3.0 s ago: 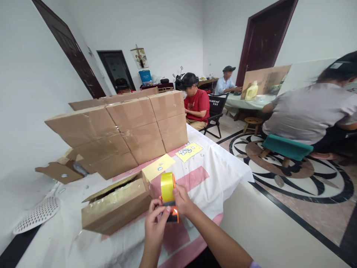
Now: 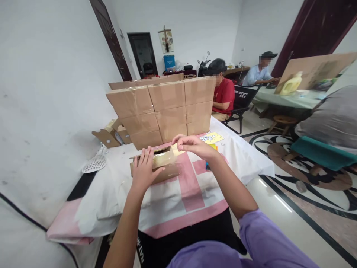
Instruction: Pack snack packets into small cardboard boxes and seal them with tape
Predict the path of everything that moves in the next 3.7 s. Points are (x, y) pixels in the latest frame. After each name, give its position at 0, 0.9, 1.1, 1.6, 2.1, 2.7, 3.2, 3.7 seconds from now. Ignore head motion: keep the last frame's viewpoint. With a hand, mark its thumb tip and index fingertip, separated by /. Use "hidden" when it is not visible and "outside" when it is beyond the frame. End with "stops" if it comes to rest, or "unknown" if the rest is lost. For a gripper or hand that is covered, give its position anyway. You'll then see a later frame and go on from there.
left hand: (161, 166)/(153, 151) (163, 171)/(162, 155) (164, 170)/(166, 158) (163, 170)/(168, 161) (163, 170)/(168, 159) (166, 162)/(168, 156) (180, 140)/(179, 143) (182, 140)/(180, 145)
right hand: (178, 148)/(182, 153) (167, 152)/(169, 152) (168, 151)/(169, 146) (190, 143)/(189, 140) (183, 149)/(181, 148) (182, 144)/(179, 143) (183, 140)/(182, 139) (183, 141)/(181, 141)

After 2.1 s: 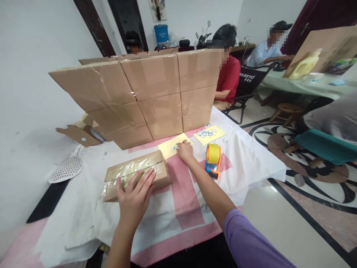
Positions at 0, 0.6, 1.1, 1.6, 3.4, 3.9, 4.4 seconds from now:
small white label sticker: hidden (173, 144) (173, 143) (173, 144) (185, 140) (176, 140) (181, 158)
left hand: (150, 184)/(156, 171) (152, 176)/(156, 168) (173, 142)/(172, 146) (176, 143)/(173, 148) (170, 137)/(165, 138) unknown
right hand: (178, 149)/(176, 146) (176, 144)/(173, 143) (177, 142)/(176, 140) (177, 144)/(174, 144) (190, 136)/(188, 139) (178, 141)/(179, 140) (185, 155)/(181, 155)

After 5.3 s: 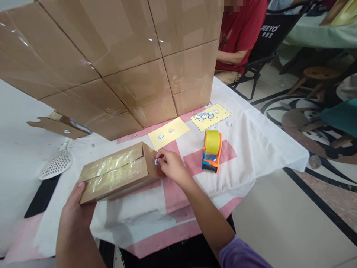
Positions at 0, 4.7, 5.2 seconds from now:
small cardboard box: (120, 173) (228, 79) (228, 79)
right hand: (162, 160)/(156, 161) (240, 169)/(240, 166) unknown

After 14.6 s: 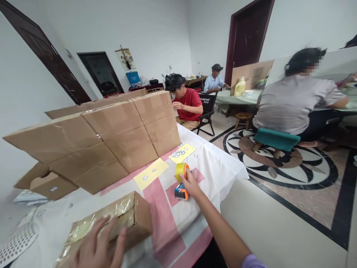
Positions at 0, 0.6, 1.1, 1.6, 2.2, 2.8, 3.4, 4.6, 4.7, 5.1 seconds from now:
orange and blue tape dispenser with yellow tape: (182, 181) (173, 189) (178, 187) (178, 192) (177, 198) (176, 204) (176, 211) stops
left hand: (122, 234)/(118, 219) (173, 201)/(172, 202) (176, 209)/(178, 212) (176, 213)/(175, 227) (176, 224)/(173, 240) (173, 239)/(174, 245) (174, 250)/(174, 255) (172, 254)/(171, 261) (169, 255)/(170, 263) (166, 255)/(168, 263)
right hand: (180, 174)/(181, 175) (175, 182)/(172, 188) (183, 175)/(179, 180) (184, 180)/(182, 187) (183, 184)/(181, 191) (185, 189)/(178, 191) (186, 196)/(182, 204) (186, 195)/(183, 205) (185, 196)/(183, 206) (183, 197)/(182, 204)

